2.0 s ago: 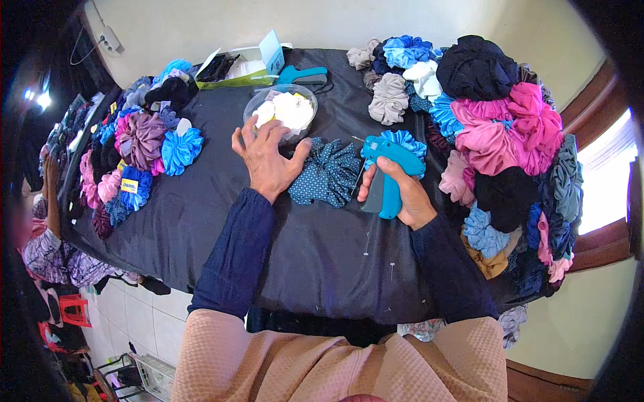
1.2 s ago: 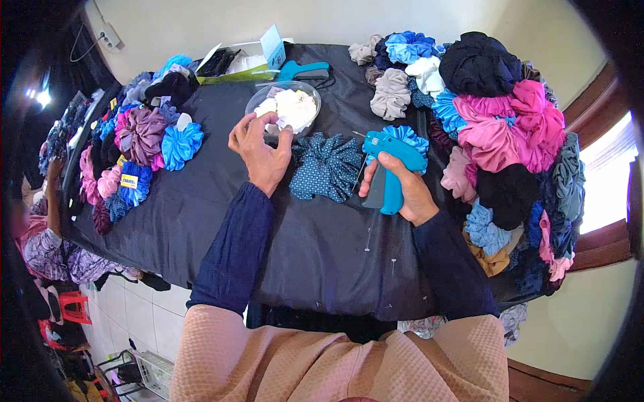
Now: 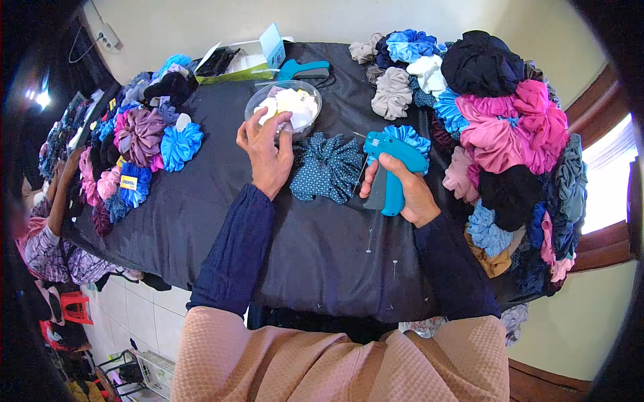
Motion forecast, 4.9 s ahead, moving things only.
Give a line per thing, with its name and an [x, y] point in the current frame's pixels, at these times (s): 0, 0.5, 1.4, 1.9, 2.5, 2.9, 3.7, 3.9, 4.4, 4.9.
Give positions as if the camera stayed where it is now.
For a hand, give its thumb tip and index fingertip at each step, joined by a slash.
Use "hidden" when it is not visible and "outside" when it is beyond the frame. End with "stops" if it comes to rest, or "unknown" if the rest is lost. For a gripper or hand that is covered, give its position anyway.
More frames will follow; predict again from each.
dark teal polka-dot scrunchie: [326, 168] [326, 168] [326, 168] [326, 168] [326, 168] [326, 168] [326, 168] [326, 168] [340, 168] [338, 167]
pink paper tag: hidden [276, 123] [355, 167] [357, 171] [362, 178] [338, 149] [349, 154] stops
left hand: [287, 129]/[289, 119] [286, 129]/[282, 116] [347, 181]/[355, 170] [352, 181]/[361, 157] [358, 184]/[364, 169] [338, 154]/[336, 147] [343, 166]/[347, 156] [326, 153]/[331, 143] [325, 154]/[326, 145] [321, 149]/[320, 145]
right hand: [385, 155]/[370, 161] [382, 155]/[369, 157] [375, 167]/[370, 161] [367, 171]/[362, 155] [376, 164]/[375, 157] stops

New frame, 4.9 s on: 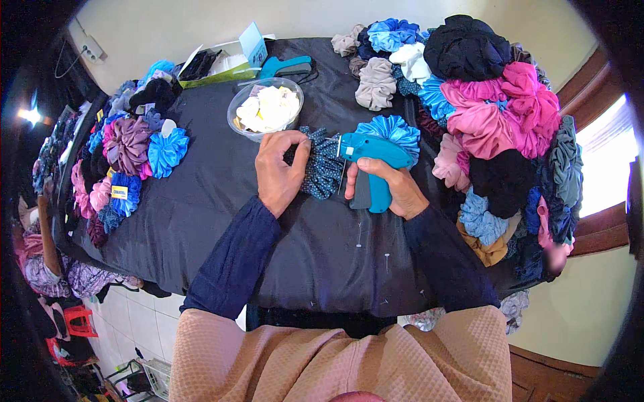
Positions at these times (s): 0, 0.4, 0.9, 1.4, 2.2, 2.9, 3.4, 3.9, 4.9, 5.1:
dark teal polka-dot scrunchie: [318, 163] [321, 161] [324, 163] [323, 163] [323, 162] [333, 167] [336, 170] [322, 163] stops
left hand: [306, 144]/[305, 140] [310, 143]/[307, 139] [320, 150]/[318, 145] [327, 156]/[328, 148] [336, 159]/[335, 155] [325, 154]/[331, 137] [333, 156]/[335, 140] stops

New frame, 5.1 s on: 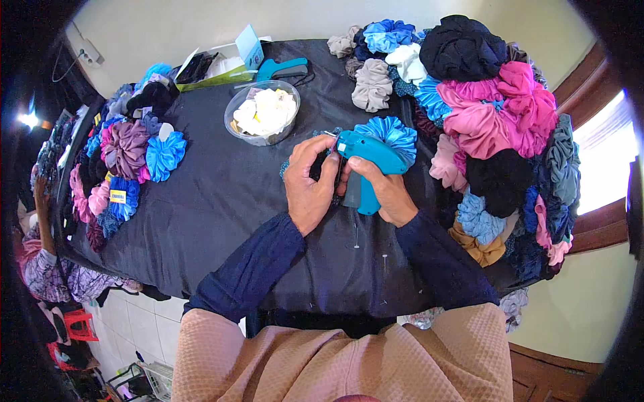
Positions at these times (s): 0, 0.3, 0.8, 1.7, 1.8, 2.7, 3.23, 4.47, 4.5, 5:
teal tagging gun: [367, 154] [367, 154] [367, 153] [367, 153] [367, 153] [368, 155] [368, 153] [380, 152] [379, 152] [391, 150]
dark teal polka-dot scrunchie: [318, 166] [317, 166] [318, 165] [317, 165] [317, 165] [316, 167] [317, 166] [323, 171] [324, 173] [237, 141]
pink paper tag: [333, 146] [332, 147] [332, 146] [332, 146] [332, 146] [333, 148] [333, 147] [310, 138] [311, 140] [196, 120]
left hand: [333, 157]/[332, 142] [327, 156]/[328, 142] [330, 157]/[329, 141] [331, 156]/[331, 143] [330, 156]/[331, 142] [330, 156]/[331, 142] [330, 155]/[332, 141] [301, 140]/[302, 134] [298, 139]/[300, 135] [186, 124]/[188, 113]
right hand: [353, 159]/[341, 153] [352, 158]/[341, 157] [351, 159]/[340, 155] [352, 159]/[342, 157] [351, 159]/[341, 157] [351, 160]/[341, 156] [352, 158]/[343, 156] [363, 148]/[353, 159] [367, 145]/[356, 157] [388, 131]/[370, 148]

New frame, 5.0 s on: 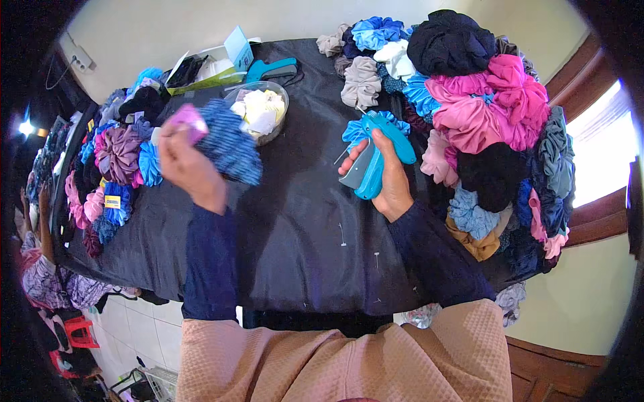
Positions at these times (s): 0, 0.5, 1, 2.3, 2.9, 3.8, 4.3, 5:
dark teal polka-dot scrunchie: [227, 143] [156, 177] [160, 170] stops
pink paper tag: [187, 124] [188, 133] [189, 141] [183, 141] stops
light blue satin scrunchie: [372, 129] [372, 129] [372, 129] [315, 153] stops
left hand: [177, 127]/[179, 117] [181, 137]/[173, 133] [196, 125]/[186, 114] [298, 158]/[298, 137] [276, 141]/[261, 122] [248, 128]/[243, 119] [236, 124]/[231, 114] [234, 123]/[233, 116]
right hand: [378, 129]/[361, 147] [377, 133]/[362, 148] [356, 146]/[348, 140] [361, 143]/[347, 147] [357, 144]/[347, 157] [356, 146]/[347, 157] [356, 147]/[345, 155] [355, 145]/[345, 152]

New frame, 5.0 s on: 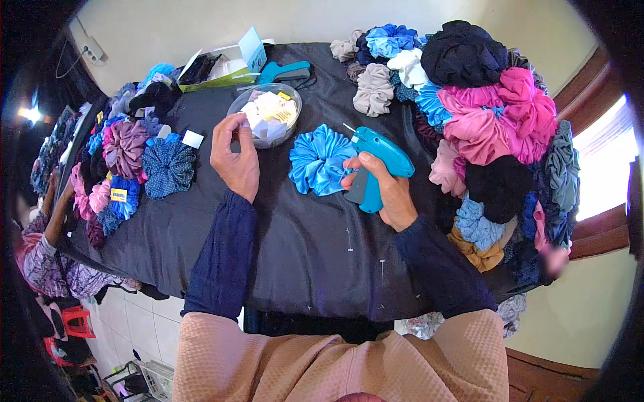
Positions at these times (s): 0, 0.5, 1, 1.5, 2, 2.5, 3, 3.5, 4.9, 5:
small white paper tag: [243, 123] [336, 153] [336, 153] [318, 143] [323, 146] [336, 151] stops
left hand: [244, 124]/[243, 116] [320, 159]/[324, 154] [332, 164]/[329, 147] [317, 151]/[312, 148] [323, 152]/[318, 142] [316, 157]/[318, 138] [320, 154]/[314, 139] [319, 154]/[319, 141] [308, 156]/[310, 153] [312, 159]/[310, 154]
right hand: [365, 152]/[354, 158] [366, 152]/[356, 148] [367, 152]/[357, 147] [360, 159]/[345, 169] [354, 162]/[341, 165] [361, 156]/[346, 160] [361, 153]/[348, 162] stops

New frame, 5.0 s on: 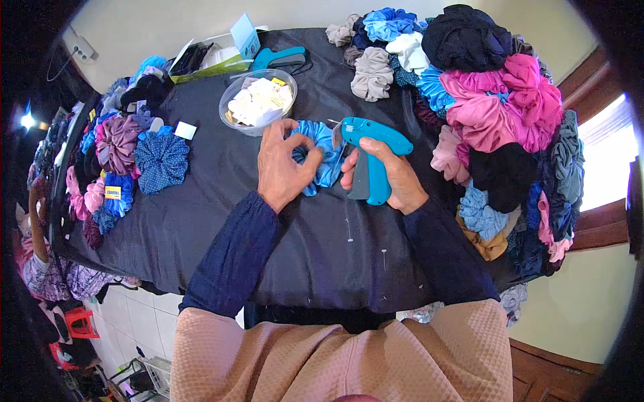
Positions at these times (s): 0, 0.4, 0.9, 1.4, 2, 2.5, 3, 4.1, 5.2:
light blue satin scrunchie: [319, 155] [316, 146] [312, 138] [311, 138] [313, 131] [317, 128] [327, 126] stops
left hand: [309, 147]/[307, 141] [312, 144]/[310, 140] [308, 137]/[305, 134] [305, 137]/[302, 134] [315, 140]/[315, 136] [323, 144]/[323, 137] [322, 140]/[320, 132] [323, 151]/[330, 133] [319, 146]/[324, 132]
right hand: [365, 139]/[349, 151] [360, 142]/[346, 152] [355, 148]/[340, 150] [354, 150]/[341, 152] [352, 149]/[341, 152] [351, 152]/[340, 150] [363, 144]/[345, 158] [355, 149]/[341, 153] [350, 153]/[339, 149]

